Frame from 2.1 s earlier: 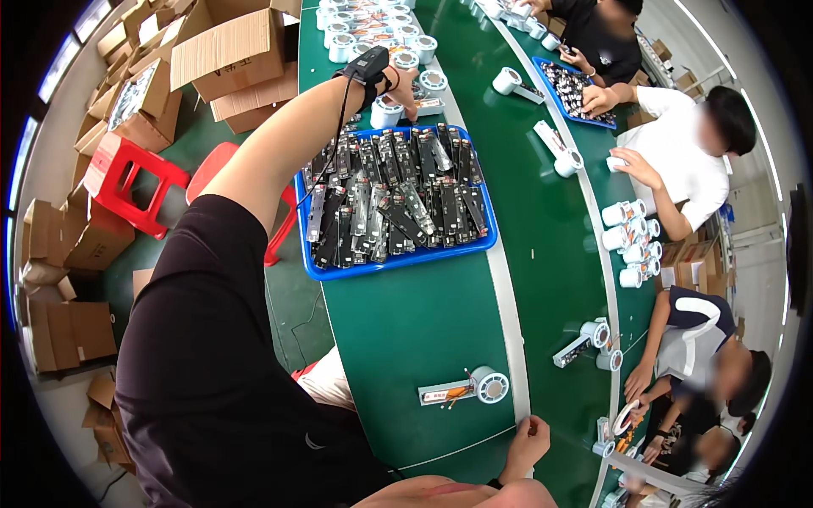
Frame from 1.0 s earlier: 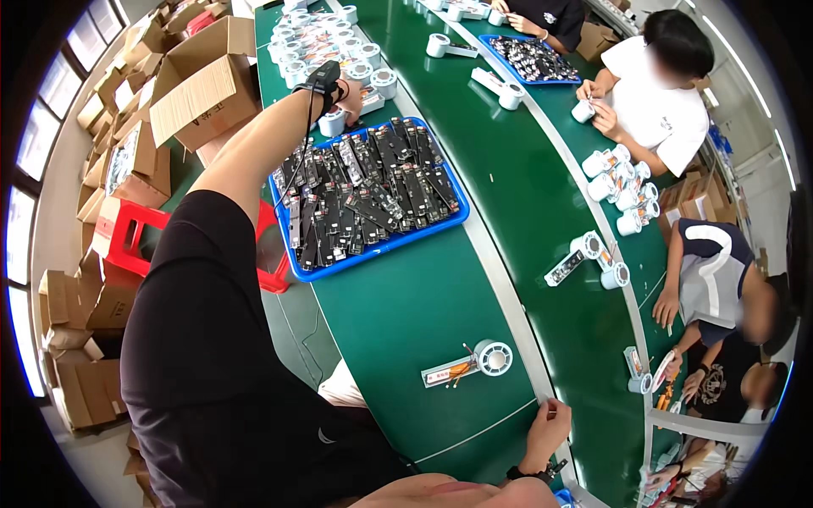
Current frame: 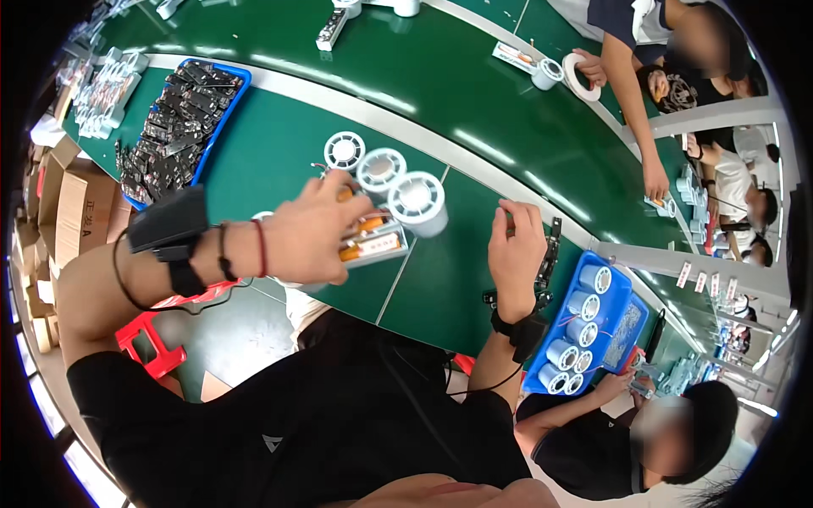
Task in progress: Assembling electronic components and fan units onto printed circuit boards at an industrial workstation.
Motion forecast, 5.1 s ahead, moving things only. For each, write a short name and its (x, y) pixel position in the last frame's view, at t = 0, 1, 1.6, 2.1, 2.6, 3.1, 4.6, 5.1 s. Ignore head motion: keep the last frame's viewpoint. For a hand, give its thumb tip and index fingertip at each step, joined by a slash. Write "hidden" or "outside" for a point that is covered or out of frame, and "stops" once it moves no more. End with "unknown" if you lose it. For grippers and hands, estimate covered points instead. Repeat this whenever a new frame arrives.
pale blue handheld fan with open handle: hidden (385, 266) (442, 243) (441, 240) (439, 249) stops
pale blue handheld fan with open handle: (391, 225) (415, 163) stops
pale blue handheld fan with open handle: (362, 188) (376, 148) stops
pale blue handheld fan with open handle: (302, 231) (343, 205) stops
narrow black circuit board: hidden (518, 238) (417, 286) (408, 262) (410, 265) (409, 265) (408, 267) (395, 268)
left hand: (336, 268)/(365, 212) (384, 269)/(401, 261) (414, 307)/(424, 273) (417, 269)/(418, 247) (412, 271)/(417, 252) (413, 275)/(417, 252) (412, 275)/(416, 252) (406, 275)/(408, 251)
right hand: (501, 208)/(502, 203) (535, 253)/(527, 245) (441, 285)/(443, 272) (439, 266)/(435, 258) (427, 266)/(426, 259) (428, 258)/(429, 255) (444, 280)/(438, 275) (447, 283)/(439, 276)

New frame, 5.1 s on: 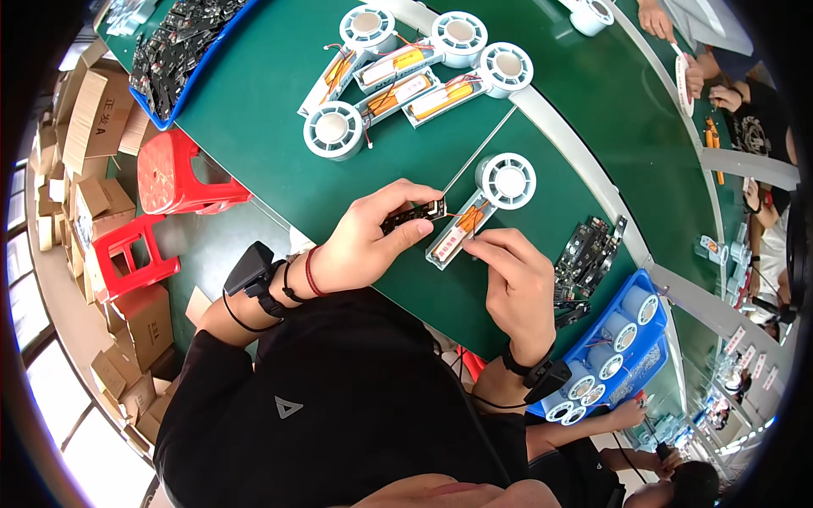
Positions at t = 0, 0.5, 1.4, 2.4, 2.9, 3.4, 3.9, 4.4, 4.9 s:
narrow black circuit board: (414, 215) (431, 218) (438, 223) (438, 210) (437, 209) (433, 218) (441, 218) (432, 220) (434, 222)
left hand: (426, 228)/(437, 198) (430, 230)/(452, 204) (433, 235)/(463, 217) (442, 231)/(470, 216) (448, 226)/(463, 195) (439, 233)/(467, 209) (439, 232)/(463, 210) (428, 229)/(446, 217) (441, 241)/(465, 217)
right hand: (476, 253)/(469, 242) (474, 231)/(471, 215) (469, 234)/(469, 223) (469, 232)/(469, 224) (468, 240)/(468, 228) (468, 223)/(478, 217) (467, 222)/(472, 220) (456, 227)/(462, 213) (463, 246)/(467, 225)

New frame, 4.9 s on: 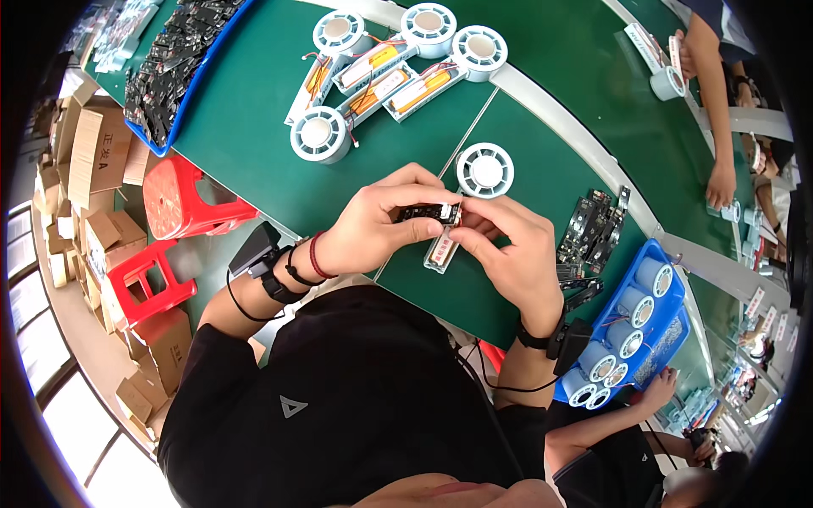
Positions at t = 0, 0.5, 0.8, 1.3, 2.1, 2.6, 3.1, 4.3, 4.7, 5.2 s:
pale blue handheld fan with open handle: (466, 197) (465, 201) (465, 200) (463, 201) (475, 199) (479, 189) (614, 81) (547, 17) stops
pale blue handheld fan with open handle: (451, 69) (451, 69) (451, 69) (451, 69) (451, 69) (451, 69) (451, 72) (473, 117) (475, 126) (475, 126)
narrow black circuit board: (427, 213) (445, 218) (449, 222) (455, 226) (477, 239) (481, 223) (611, 100) (543, 36) stops
narrow black circuit board: hidden hidden hidden hidden hidden hidden hidden (505, 200) (443, 184) (439, 136)
left hand: (437, 231)/(457, 205) (455, 229)/(459, 201) (461, 232)/(463, 207) (462, 228)/(461, 204) (475, 225)/(465, 218) (475, 220)/(463, 213) (425, 137)/(431, 114) (449, 199)/(462, 190) (444, 205)/(462, 170) (451, 154)/(459, 114)
right hand: (460, 234)/(461, 212) (478, 216)/(479, 202) (478, 221)/(480, 204) (477, 229)/(480, 204) (493, 219)/(494, 204) (474, 228)/(494, 212) (610, 104)/(632, 111) (513, 189)/(529, 175) (482, 194)/(491, 176) (486, 153)/(493, 140)

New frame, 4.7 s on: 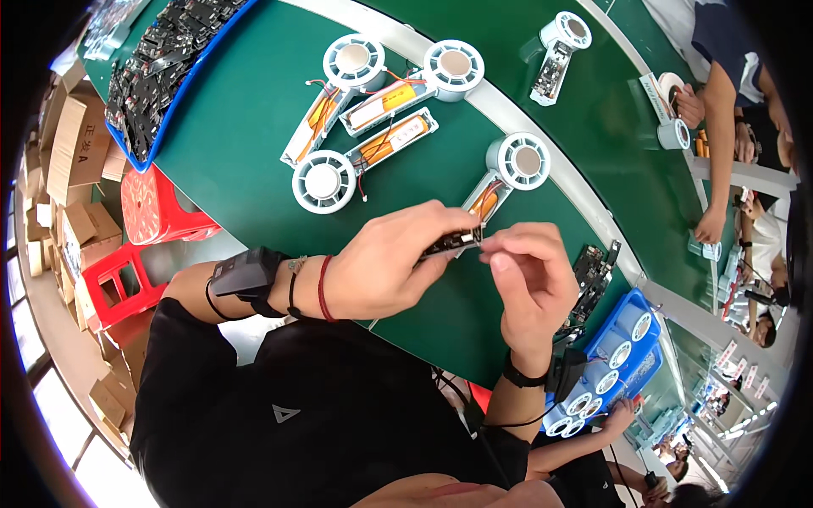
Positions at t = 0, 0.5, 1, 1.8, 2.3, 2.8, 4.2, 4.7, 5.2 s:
narrow black circuit board: (450, 243) (448, 188) (450, 205) (456, 210) (453, 213) (455, 214) (451, 213) stops
left hand: (448, 263)/(471, 232) (459, 210)/(471, 167) (457, 223)/(476, 179) (453, 237)/(485, 187) (453, 237)/(486, 186) (458, 239)/(489, 191) (449, 242)/(482, 190) (445, 244)/(477, 204) (450, 239)/(481, 200)
right hand: (489, 258)/(502, 244) (493, 209)/(502, 198) (490, 212)/(506, 198) (484, 214)/(493, 200) (492, 213)/(495, 201) (494, 213)/(497, 204) (482, 217)/(488, 206) (491, 229)/(485, 200) (490, 240)/(507, 211)

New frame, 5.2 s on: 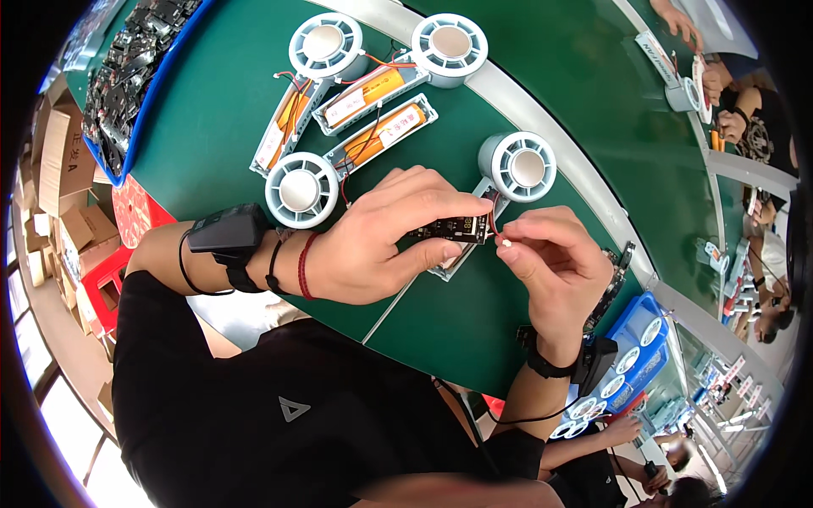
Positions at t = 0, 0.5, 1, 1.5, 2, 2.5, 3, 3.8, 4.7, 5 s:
pale blue handheld fan with open handle: (494, 197) (494, 197) (494, 197) (494, 197) (494, 197) (494, 197) (494, 197) (494, 197) (498, 230) (497, 221)
narrow black circuit board: (450, 229) (459, 238) (445, 221) (466, 219) (439, 213) (445, 225) (454, 232) (447, 236) (453, 217) (458, 238)
left hand: (451, 250)/(487, 208) (443, 245)/(487, 221) (440, 239)/(479, 227) (463, 238)/(496, 212) (448, 225)/(485, 197) (441, 236)/(484, 224) (447, 244)/(488, 233) (440, 246)/(489, 240) (447, 232)/(485, 202) (433, 240)/(480, 233)
right hand: (497, 251)/(517, 220) (482, 247)/(496, 220) (492, 225)/(489, 210) (521, 207)/(520, 198) (493, 221)/(493, 209) (484, 238)/(486, 225) (491, 251)/(490, 239) (487, 261)/(483, 243) (505, 247)/(514, 236) (495, 240)/(507, 232)

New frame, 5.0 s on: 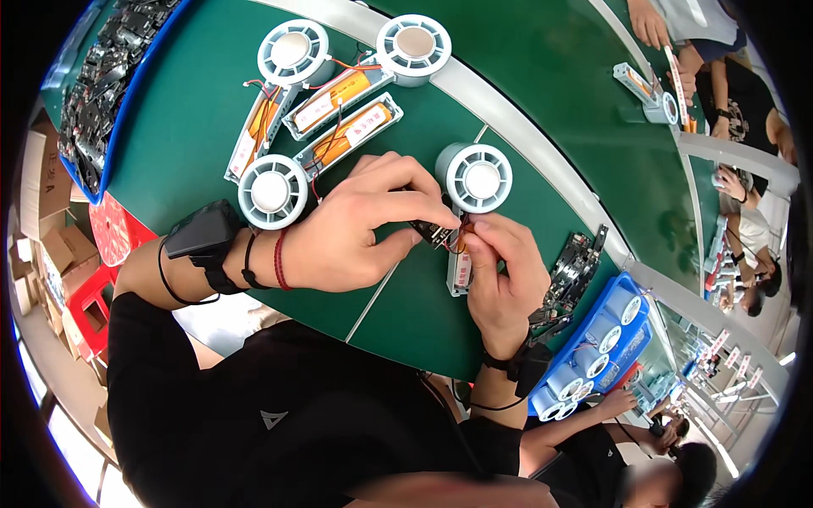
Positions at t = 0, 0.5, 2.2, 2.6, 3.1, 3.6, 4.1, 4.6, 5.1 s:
narrow black circuit board: (432, 232) (435, 222) (437, 239) (439, 233) (442, 238) (440, 236) (427, 260) (468, 256) (477, 257)
left hand: (408, 235)/(453, 226) (413, 229)/(464, 225) (437, 265)/(450, 225) (440, 259)/(444, 221) (444, 261)/(447, 227) (445, 261)/(447, 222) (435, 253)/(439, 235) (469, 245)/(454, 232) (476, 252)/(457, 244)
right hand: (469, 232)/(480, 224) (459, 238)/(465, 231) (457, 247)/(463, 235) (475, 233)/(479, 224) (476, 238)/(484, 226) (468, 244)/(471, 224) (481, 247)/(479, 225) (489, 222)/(491, 208) outside

